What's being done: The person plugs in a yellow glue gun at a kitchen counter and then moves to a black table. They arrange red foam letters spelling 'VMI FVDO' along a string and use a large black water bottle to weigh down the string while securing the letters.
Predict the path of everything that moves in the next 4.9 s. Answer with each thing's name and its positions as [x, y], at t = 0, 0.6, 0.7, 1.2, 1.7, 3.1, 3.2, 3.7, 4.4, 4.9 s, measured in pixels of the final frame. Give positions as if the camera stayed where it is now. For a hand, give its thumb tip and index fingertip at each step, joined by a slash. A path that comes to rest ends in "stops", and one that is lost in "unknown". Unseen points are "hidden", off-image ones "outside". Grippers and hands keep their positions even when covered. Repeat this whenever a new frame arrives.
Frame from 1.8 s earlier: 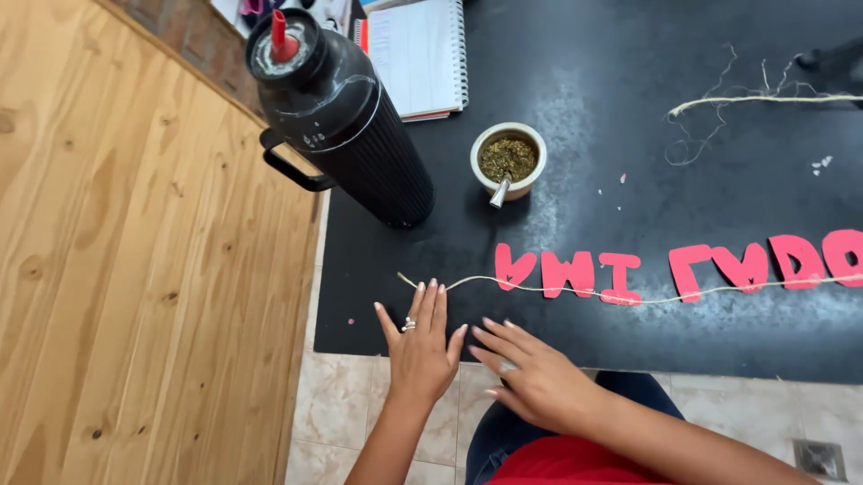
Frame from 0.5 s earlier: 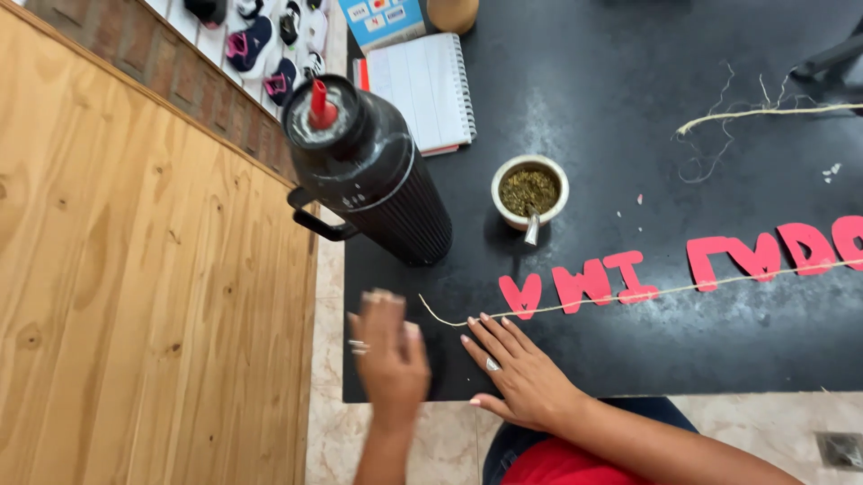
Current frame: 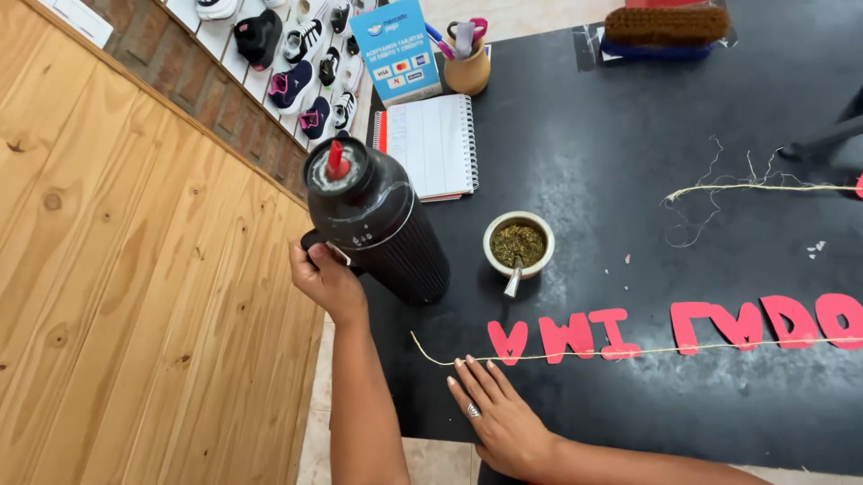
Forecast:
large black thermos: [379, 226] [356, 264] [356, 258] [356, 238] [365, 228] [386, 248] [389, 249] [405, 245] [344, 342] [340, 355]
left hand: [313, 246]/[324, 261] [396, 259]/[362, 236] [401, 259]/[365, 234] [422, 246]/[386, 214] [446, 248]/[401, 220] [432, 238]/[389, 224] [427, 239]/[389, 225] [393, 227]/[374, 218] [262, 384]/[288, 367] [271, 396]/[300, 393]
right hand: [480, 436]/[449, 381] [478, 434]/[447, 381] [473, 418]/[448, 381] [470, 407]/[449, 381] [469, 407]/[449, 381] [469, 410]/[449, 383] [469, 409]/[449, 383] [481, 447]/[448, 381] [483, 436]/[447, 382] [481, 431]/[450, 394]

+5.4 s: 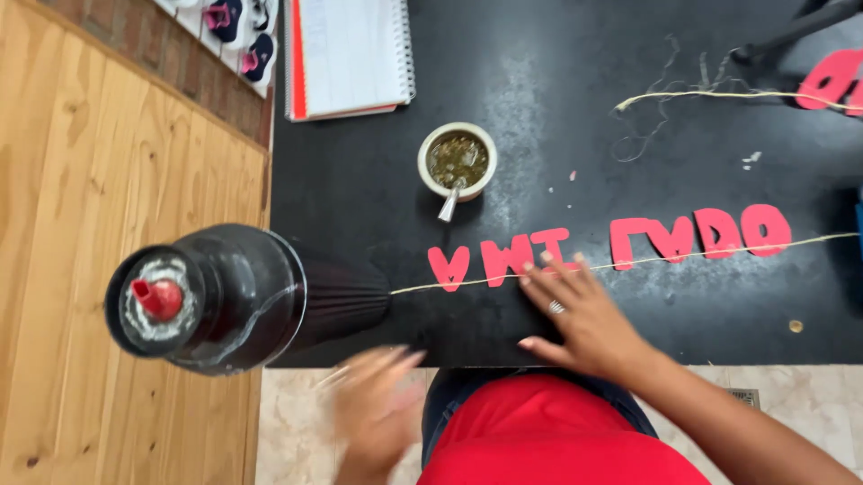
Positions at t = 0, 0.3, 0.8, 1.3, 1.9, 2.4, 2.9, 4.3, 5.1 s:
length of pale twine: [600, 267] [609, 267] [629, 265] [610, 270] stops
left hand: [401, 393]/[404, 366] [522, 322]/[510, 281] [533, 312]/[523, 274] [539, 315]/[526, 274] [551, 316]/[530, 272] [547, 305]/[532, 270] [544, 312]/[536, 272] [531, 322]/[522, 290] [518, 318]/[512, 293]
right hand: [520, 346]/[516, 284] [533, 332]/[527, 274] [537, 277]/[533, 272] [581, 296]/[572, 265] [577, 338]/[563, 288] [555, 332]/[544, 281] [550, 326]/[541, 277] [545, 328]/[539, 278] [630, 350]/[653, 356]

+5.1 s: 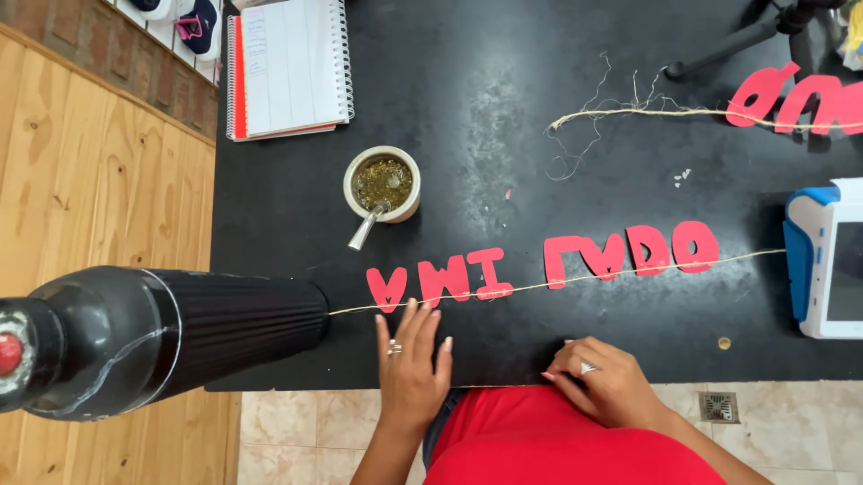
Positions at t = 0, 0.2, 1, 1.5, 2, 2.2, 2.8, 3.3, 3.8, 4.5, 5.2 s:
length of pale twine: [537, 287] [535, 285] [531, 286] [532, 288] [537, 284] [539, 283] [538, 285] [537, 283] [542, 283] [542, 285] [559, 281]
left hand: [444, 338]/[436, 314] [408, 331]/[394, 311] [405, 334]/[373, 303] [480, 332]/[480, 307] [583, 326]/[564, 273] [582, 324]/[565, 274] [578, 325]/[565, 273] [578, 322]/[564, 272] [581, 322]/[564, 272] [542, 299]/[533, 272] [565, 290]/[560, 273]
right hand: [548, 370]/[568, 377] [584, 360]/[594, 360] [766, 320]/[718, 312] [636, 324]/[634, 272] [588, 325]/[600, 264] [590, 324]/[601, 264] [592, 323]/[612, 261] [633, 313]/[665, 258] [588, 317]/[597, 261] [630, 292]/[630, 266] [571, 279]/[577, 276]

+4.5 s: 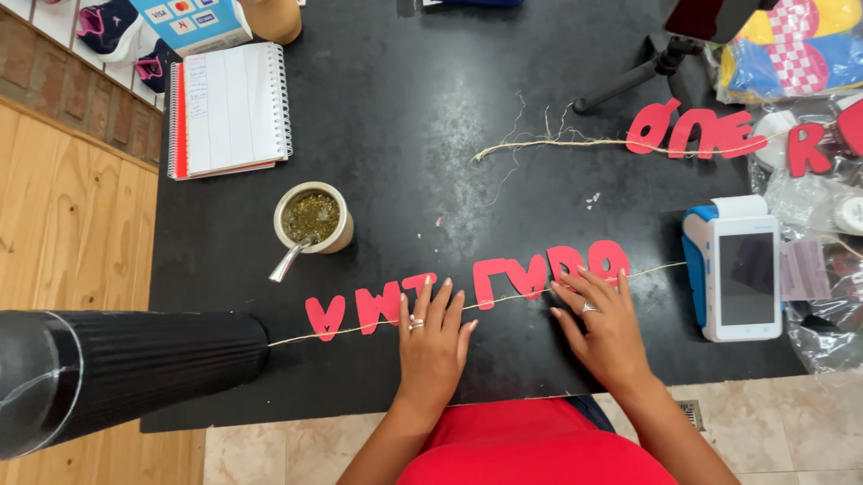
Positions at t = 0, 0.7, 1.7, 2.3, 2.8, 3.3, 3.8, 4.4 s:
length of pale twine: [472, 307] [492, 302] [484, 301] [485, 301] [510, 297] stops
left hand: [474, 321]/[463, 295] [497, 310]/[492, 294] [478, 295]/[473, 302] [479, 298]/[472, 303] [502, 299]/[496, 297] [508, 306]/[502, 277] [502, 303]/[497, 278] [509, 307]/[505, 287]
right hand: [554, 310]/[551, 285] [504, 300]/[509, 296] [505, 295]/[509, 297] [508, 298]/[511, 295] [564, 297]/[561, 289] [536, 302]/[527, 289] [535, 293]/[530, 290] [557, 292]/[551, 286]

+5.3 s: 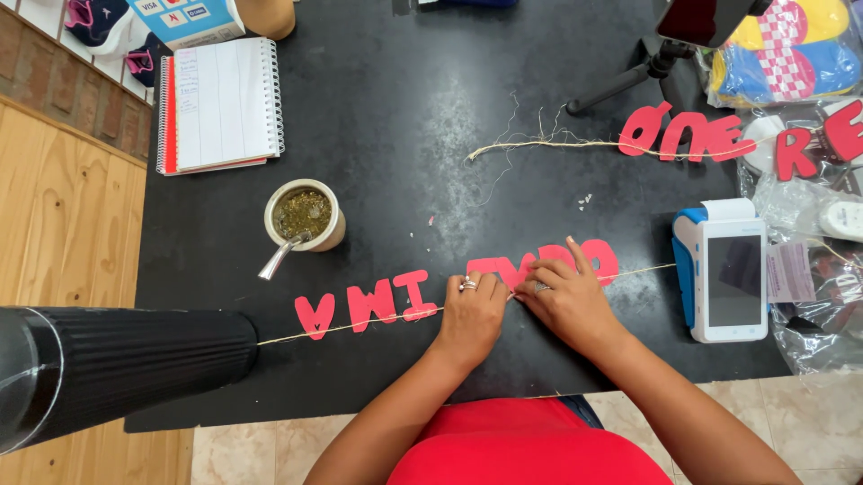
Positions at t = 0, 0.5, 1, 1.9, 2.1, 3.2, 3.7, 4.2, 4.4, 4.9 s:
length of pale twine: [508, 298] [506, 298] [467, 308] [475, 305] stops
left hand: [507, 290]/[498, 298] [505, 303]/[502, 288] [513, 313]/[511, 271] [480, 284]/[462, 283] [470, 282]/[455, 289] [473, 302]/[469, 304] [474, 297]/[467, 305] [471, 296]/[465, 308] [471, 294]/[466, 306] [464, 297]/[457, 280]
right hand: [520, 289]/[522, 288] [520, 298]/[524, 292] [519, 298]/[524, 288] [488, 307]/[491, 297] [487, 304]/[495, 300] [490, 300]/[501, 303] [492, 303]/[500, 301] [477, 310]/[484, 303] [478, 310]/[486, 305] [502, 309]/[507, 305]

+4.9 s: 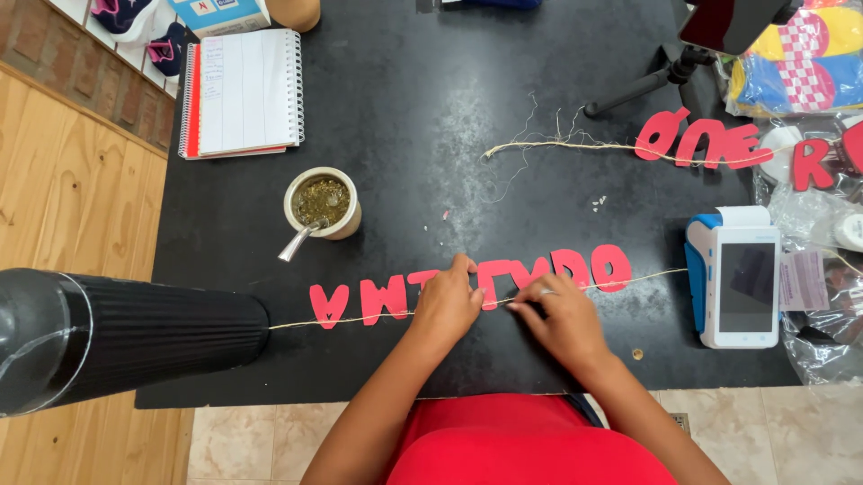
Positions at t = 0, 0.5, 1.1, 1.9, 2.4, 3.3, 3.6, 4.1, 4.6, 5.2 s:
left hand: [477, 291]/[470, 274] [478, 305]/[471, 297] [470, 310]/[464, 308] [475, 304]/[468, 305] [477, 306]/[470, 304] [505, 343]/[491, 294] [508, 340]/[489, 294] [510, 343]/[493, 294] [507, 341]/[494, 295] [485, 332]/[467, 291]
right hand: [514, 305]/[520, 301] [650, 274]/[645, 284] [600, 290]/[595, 278] [493, 302]/[492, 298] [488, 305]/[491, 304] [537, 327]/[537, 286] [530, 329]/[527, 287] [530, 328]/[527, 287] [522, 331]/[519, 288] [516, 305]/[508, 290]

